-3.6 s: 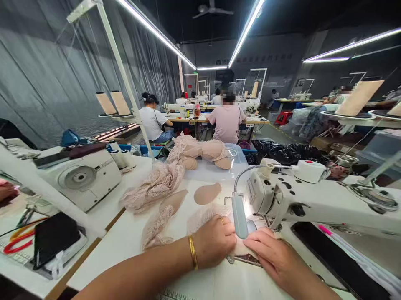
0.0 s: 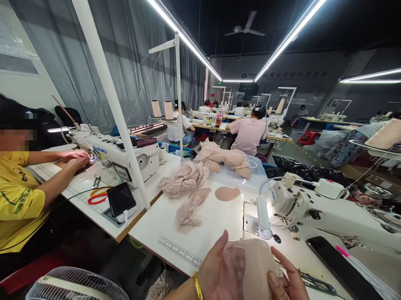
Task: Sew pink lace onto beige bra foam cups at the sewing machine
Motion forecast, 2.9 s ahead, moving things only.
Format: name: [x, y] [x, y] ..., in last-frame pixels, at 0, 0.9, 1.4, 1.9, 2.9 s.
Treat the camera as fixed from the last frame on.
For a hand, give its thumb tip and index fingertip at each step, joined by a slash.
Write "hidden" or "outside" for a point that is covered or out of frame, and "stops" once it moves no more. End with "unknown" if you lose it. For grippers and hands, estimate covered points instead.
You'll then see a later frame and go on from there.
beige foam cup with pink lace attached: [252, 268] [256, 266] [258, 265] [253, 262] [274, 255]
left hand: [232, 233]/[261, 261] [250, 239]/[252, 245] [261, 242]/[260, 245] [261, 290]/[260, 280] [269, 263]/[272, 266]

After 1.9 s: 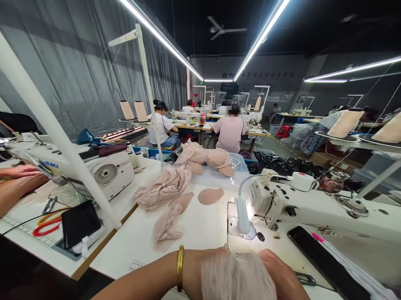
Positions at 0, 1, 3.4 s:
beige foam cup with pink lace attached: [236, 277] [258, 260] [250, 250]
left hand: outside [252, 274]/[256, 275] [228, 240]/[240, 238]
right hand: [250, 268]/[246, 269] [261, 244]/[249, 238] [267, 240]/[258, 234]

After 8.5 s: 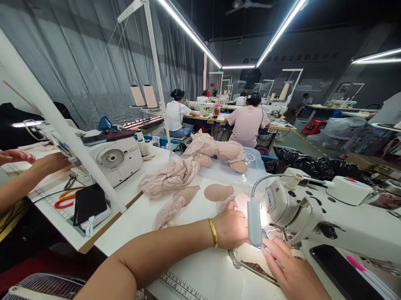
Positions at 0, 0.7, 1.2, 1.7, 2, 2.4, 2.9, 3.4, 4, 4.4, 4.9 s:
beige foam cup with pink lace attached: [242, 210] [239, 202] stops
pink lace piece: [168, 213] [166, 227] [192, 252] [214, 295] [227, 298] [209, 297] [214, 270] [213, 291] [229, 233] [218, 211] [217, 212]
beige teardrop foam cup: [187, 194] [187, 194] [187, 194] [187, 194] [187, 194] [187, 194] [188, 196] [218, 246] [235, 232] [240, 241] [243, 255]
left hand: [246, 235]/[241, 236] [167, 216]/[164, 217] [199, 234]/[200, 236] [206, 260]/[212, 224] [218, 276]/[214, 258] [212, 261]/[199, 256] [185, 203]/[189, 198] [214, 245]/[213, 243] [217, 234]/[213, 233] [226, 246]/[225, 246] [237, 250]/[233, 248]

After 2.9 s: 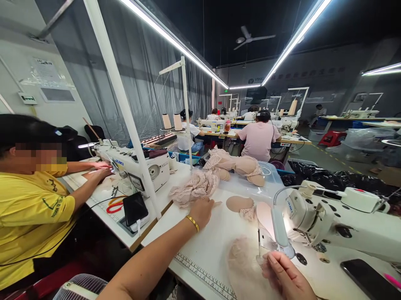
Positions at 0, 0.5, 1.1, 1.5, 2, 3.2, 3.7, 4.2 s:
pink lace piece: [247, 268] [250, 282] [258, 234] [243, 219] [241, 220] [242, 219] [243, 217] [242, 213]
beige teardrop foam cup: [212, 205] [246, 252] [261, 240] [267, 251] [272, 265] [277, 262] [276, 261] [272, 252]
left hand: [214, 209]/[216, 205] [246, 244]/[244, 244] [247, 235]/[243, 234] [254, 252]/[254, 251] [266, 256]/[261, 253] unknown
right hand: [271, 254]/[264, 259] [272, 250]/[264, 254] [281, 261]/[271, 250] [284, 257]/[269, 253] [294, 265]/[278, 261] [295, 262]/[284, 260] [296, 260]/[280, 244] [296, 258]/[284, 251]

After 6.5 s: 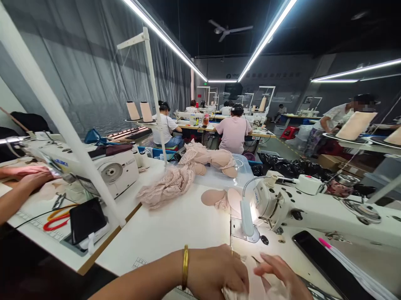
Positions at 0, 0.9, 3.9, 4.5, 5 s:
pink lace piece: [241, 292] [247, 270] [257, 229] [253, 249] [253, 248]
beige teardrop foam cup: [254, 282] [251, 258] [247, 243] [251, 248] [252, 248]
left hand: outside [237, 265]/[237, 264] [244, 270]/[255, 246] [238, 242]/[238, 242] [236, 237]/[240, 240]
right hand: [261, 275]/[254, 259] [263, 248]/[251, 240] [258, 253]/[249, 236] [266, 248]/[251, 235] [266, 248]/[253, 232]

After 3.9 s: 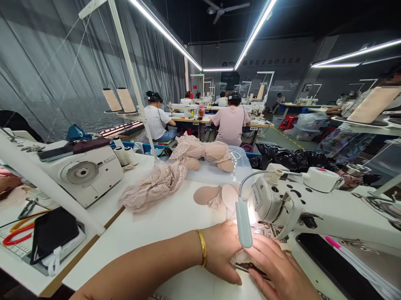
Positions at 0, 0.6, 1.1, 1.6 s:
pink lace piece: [256, 233] [252, 256] [251, 253] [255, 239]
beige teardrop foam cup: [244, 251] [249, 255] [250, 254] [253, 246]
left hand: [241, 284]/[253, 253] [233, 248]/[234, 248] [232, 241]/[237, 245] [231, 240]/[235, 246]
right hand: [257, 264]/[246, 245] [266, 254]/[249, 238] [266, 252]/[251, 233] [269, 250]/[258, 238]

